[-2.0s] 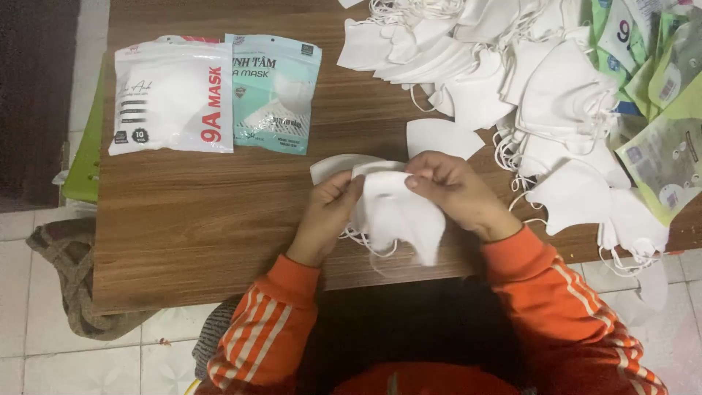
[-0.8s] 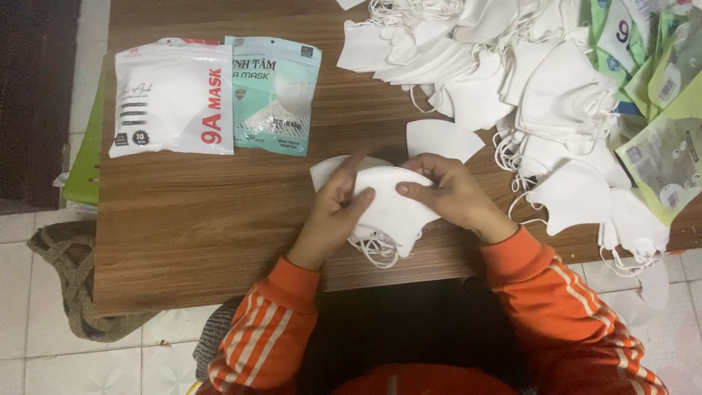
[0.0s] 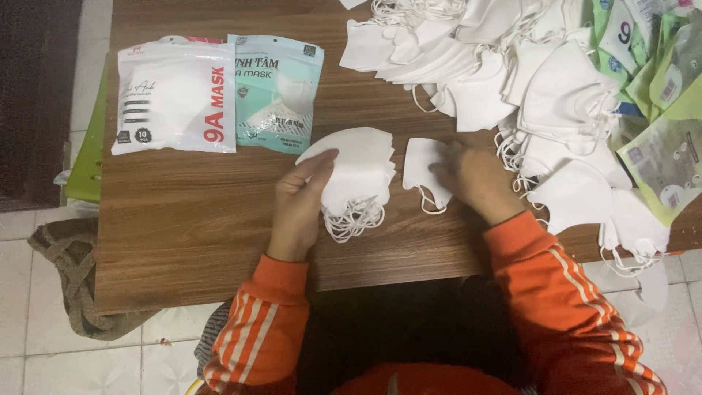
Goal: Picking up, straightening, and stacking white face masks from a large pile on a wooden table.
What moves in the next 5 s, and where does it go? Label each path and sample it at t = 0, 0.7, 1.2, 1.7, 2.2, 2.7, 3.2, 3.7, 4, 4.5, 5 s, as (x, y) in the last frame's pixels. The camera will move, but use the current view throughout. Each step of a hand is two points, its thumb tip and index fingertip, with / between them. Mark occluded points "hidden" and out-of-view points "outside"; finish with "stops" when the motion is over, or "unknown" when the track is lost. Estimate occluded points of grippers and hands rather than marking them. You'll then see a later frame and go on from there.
stack of white face masks: (353, 162) (355, 170) (385, 199) (292, 146) (322, 155) (365, 178) (367, 180) (369, 181) (369, 181) (367, 180) (384, 199)
small stack of white face masks: (356, 201) (356, 201) (356, 201) (360, 189) (423, 159) (444, 165) (459, 163) stops
white face mask: (429, 167) (436, 168) (404, 213) hidden hidden hidden hidden hidden hidden hidden hidden
white face mask: hidden hidden hidden hidden hidden hidden hidden hidden hidden (455, 152) (409, 199)
left hand: (331, 159)/(331, 148) (340, 162)/(342, 154) (386, 201)/(387, 193) (253, 140)/(262, 130) (281, 148)/(293, 142) (339, 164)/(344, 160) (342, 164)/(346, 160) (345, 165)/(346, 161) (344, 167)/(347, 161) (341, 165)/(347, 165) (369, 182)/(373, 185)
right hand: (432, 172)/(440, 154) (448, 167)/(450, 158) (406, 204)/(405, 194) (381, 185)/(382, 161) (397, 189)/(414, 179) (444, 173)/(461, 133) (448, 172)/(456, 137) (451, 172)/(457, 134) (455, 175)/(460, 141) (472, 140)/(474, 132) (416, 179)/(416, 174)

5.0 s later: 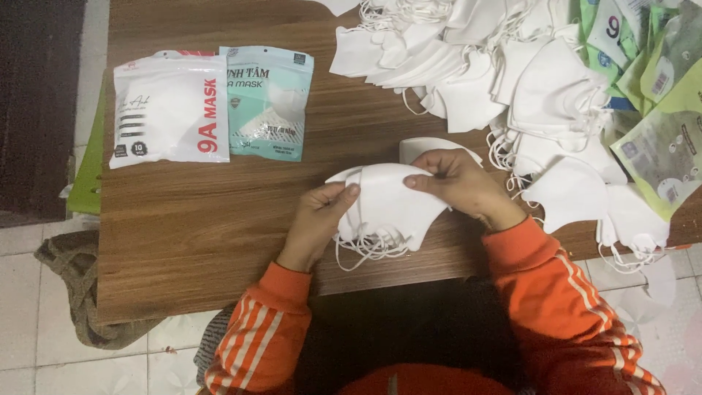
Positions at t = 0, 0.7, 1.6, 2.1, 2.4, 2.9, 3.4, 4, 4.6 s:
stack of white face masks: (375, 203) (385, 209) (364, 193) (358, 189) (369, 203) (384, 207) (383, 207) (367, 194) (367, 195)
white face mask: hidden hidden hidden (438, 166) (397, 200) (393, 207) (391, 209) hidden hidden
left hand: (359, 187)/(363, 189) (365, 192)/(372, 194) (335, 175)/(341, 174) (336, 173)/(341, 173) (353, 187)/(358, 186) (363, 190)/(367, 190) (365, 193)/(368, 189) (339, 181)/(343, 177) (342, 181)/(346, 176)
right hand: (406, 182)/(406, 177) (395, 192)/(396, 188) (443, 176)/(450, 143) (452, 151)/(453, 146) (406, 182)/(407, 176) (392, 191)/(397, 187) (391, 194)/(393, 188) (442, 169)/(446, 143) (444, 170)/(450, 146)

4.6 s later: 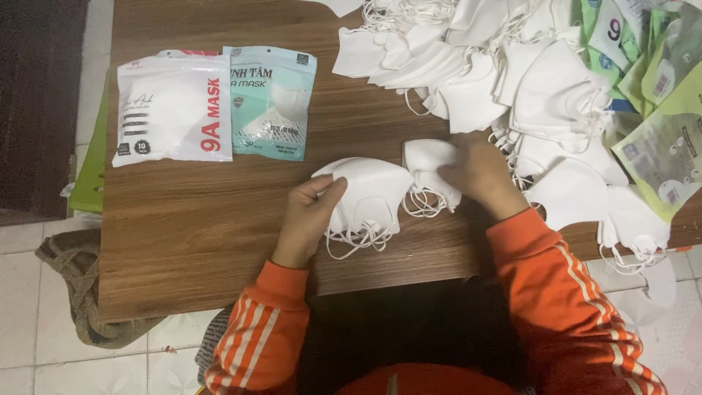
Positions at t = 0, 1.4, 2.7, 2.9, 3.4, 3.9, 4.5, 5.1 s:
stack of white face masks: (369, 194) (384, 201) (365, 188) (366, 188) (365, 188) (365, 189) (364, 188) (364, 196)
white face mask: (433, 169) (392, 201) hidden hidden hidden hidden hidden hidden
white face mask: hidden hidden hidden hidden (433, 179) (430, 179) (432, 180) (402, 206)
left hand: (344, 180)/(347, 176) (360, 185)/(365, 182) (336, 175)/(342, 171) (337, 174)/(342, 173) (336, 175)/(341, 173) (337, 175)/(342, 171) (336, 175)/(342, 171) (356, 184)/(359, 179)
right hand: (445, 170)/(451, 146) (395, 186)/(399, 181) (438, 178)/(447, 141) (441, 178)/(449, 153) (451, 168)/(448, 136) (427, 184)/(438, 165) (437, 172)/(441, 154) (407, 190)/(406, 181)

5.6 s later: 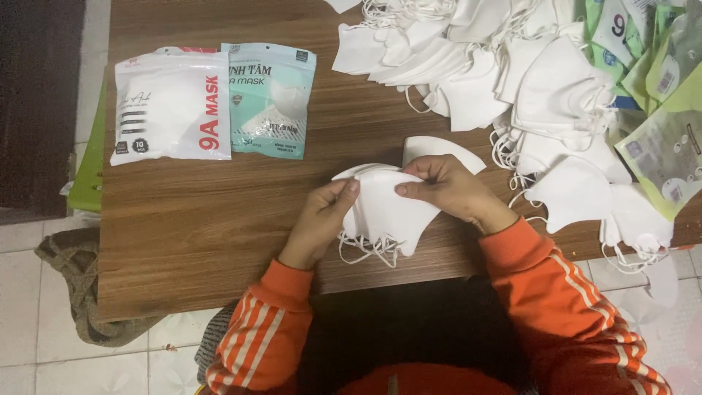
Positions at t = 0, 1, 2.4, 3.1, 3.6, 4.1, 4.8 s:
stack of white face masks: (384, 204) (352, 179) (373, 198) (385, 202) (385, 202) (383, 199) (365, 182)
white face mask: hidden (430, 167) (400, 195) (393, 204) (392, 205) hidden hidden
left hand: (356, 181)/(368, 182) (319, 165)/(326, 164) (354, 179)/(358, 176) (360, 182)/(367, 180) (364, 181)/(374, 178) (360, 183)/(363, 178) (332, 169)/(338, 167)
right hand: (396, 190)/(398, 184) (435, 176)/(441, 144) (409, 165)/(403, 174) (391, 180)/(396, 186) (382, 182)/(391, 185) (400, 175)/(411, 174) (439, 176)/(449, 139)

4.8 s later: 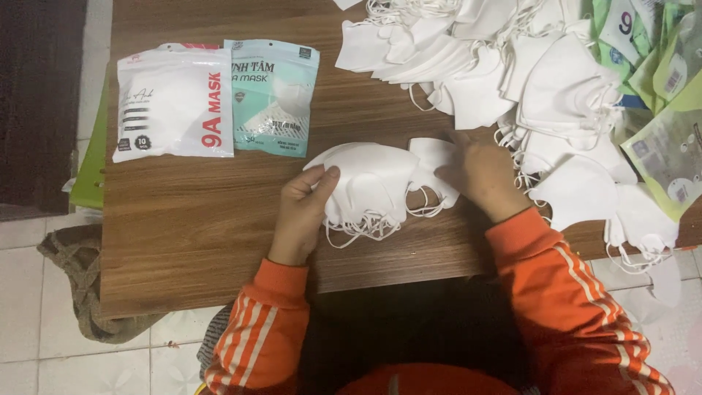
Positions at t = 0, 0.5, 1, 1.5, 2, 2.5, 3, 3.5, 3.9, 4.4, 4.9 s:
stack of white face masks: (367, 181) (366, 180) (361, 178) (365, 187) (387, 204) (389, 205) (388, 198) (370, 184) (370, 185) (367, 185) (373, 195)
white face mask: hidden (435, 168) (449, 142) (402, 220) (399, 208) (398, 209) hidden hidden hidden hidden hidden
white face mask: hidden hidden hidden hidden hidden hidden hidden hidden (438, 167) (450, 152) (405, 207)
left hand: (335, 168)/(341, 165) (335, 168)/(341, 166) (333, 166)/(338, 164) (367, 184)/(373, 177) (362, 183)/(372, 182) (361, 178)/(375, 182) (365, 186)/(367, 180) (336, 172)/(340, 166) (342, 174)/(345, 168) (339, 173)/(342, 166) (364, 182)/(367, 176)
right hand: (442, 175)/(453, 138) (457, 161)/(459, 160) (488, 118)/(486, 113) (409, 188)/(406, 189) (408, 182)/(405, 182) (407, 184)/(406, 184) (417, 171)/(414, 169) (444, 167)/(452, 144) (446, 168)/(457, 144) (459, 143)/(467, 132) (405, 195)/(406, 196)

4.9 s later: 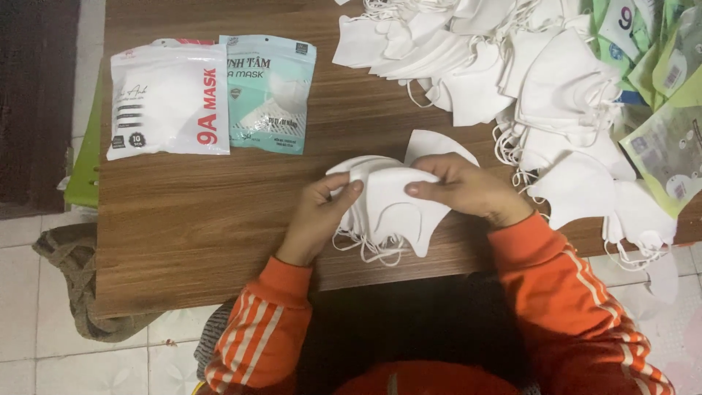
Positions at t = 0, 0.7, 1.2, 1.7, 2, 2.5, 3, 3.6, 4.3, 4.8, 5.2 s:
stack of white face masks: (371, 193) (387, 202) (386, 202) (364, 181) (368, 183) (374, 189) (372, 190) (370, 186) (384, 199) stops
white face mask: (438, 148) (438, 148) (438, 148) (435, 161) (436, 162) (437, 163) (438, 182) (451, 145) (398, 205) (394, 205) (390, 201)
left hand: (361, 181)/(364, 174) (361, 178)/(371, 176) (370, 190)/(371, 183) (334, 172)/(336, 165) (341, 174)/(341, 166) (349, 178)/(351, 171) (352, 177)/(353, 171) (342, 168)/(349, 162) (359, 175)/(369, 164) (361, 175)/(372, 167) (356, 173)/(369, 163)
right hand: (402, 193)/(403, 194) (390, 190)/(391, 189) (388, 195)/(388, 188) (448, 161)/(453, 139) (452, 158)/(457, 137) (452, 161)/(457, 140) (438, 165)/(448, 150) (476, 131)/(475, 123) (401, 179)/(402, 174) (397, 179)/(401, 172) (389, 176)/(397, 148)

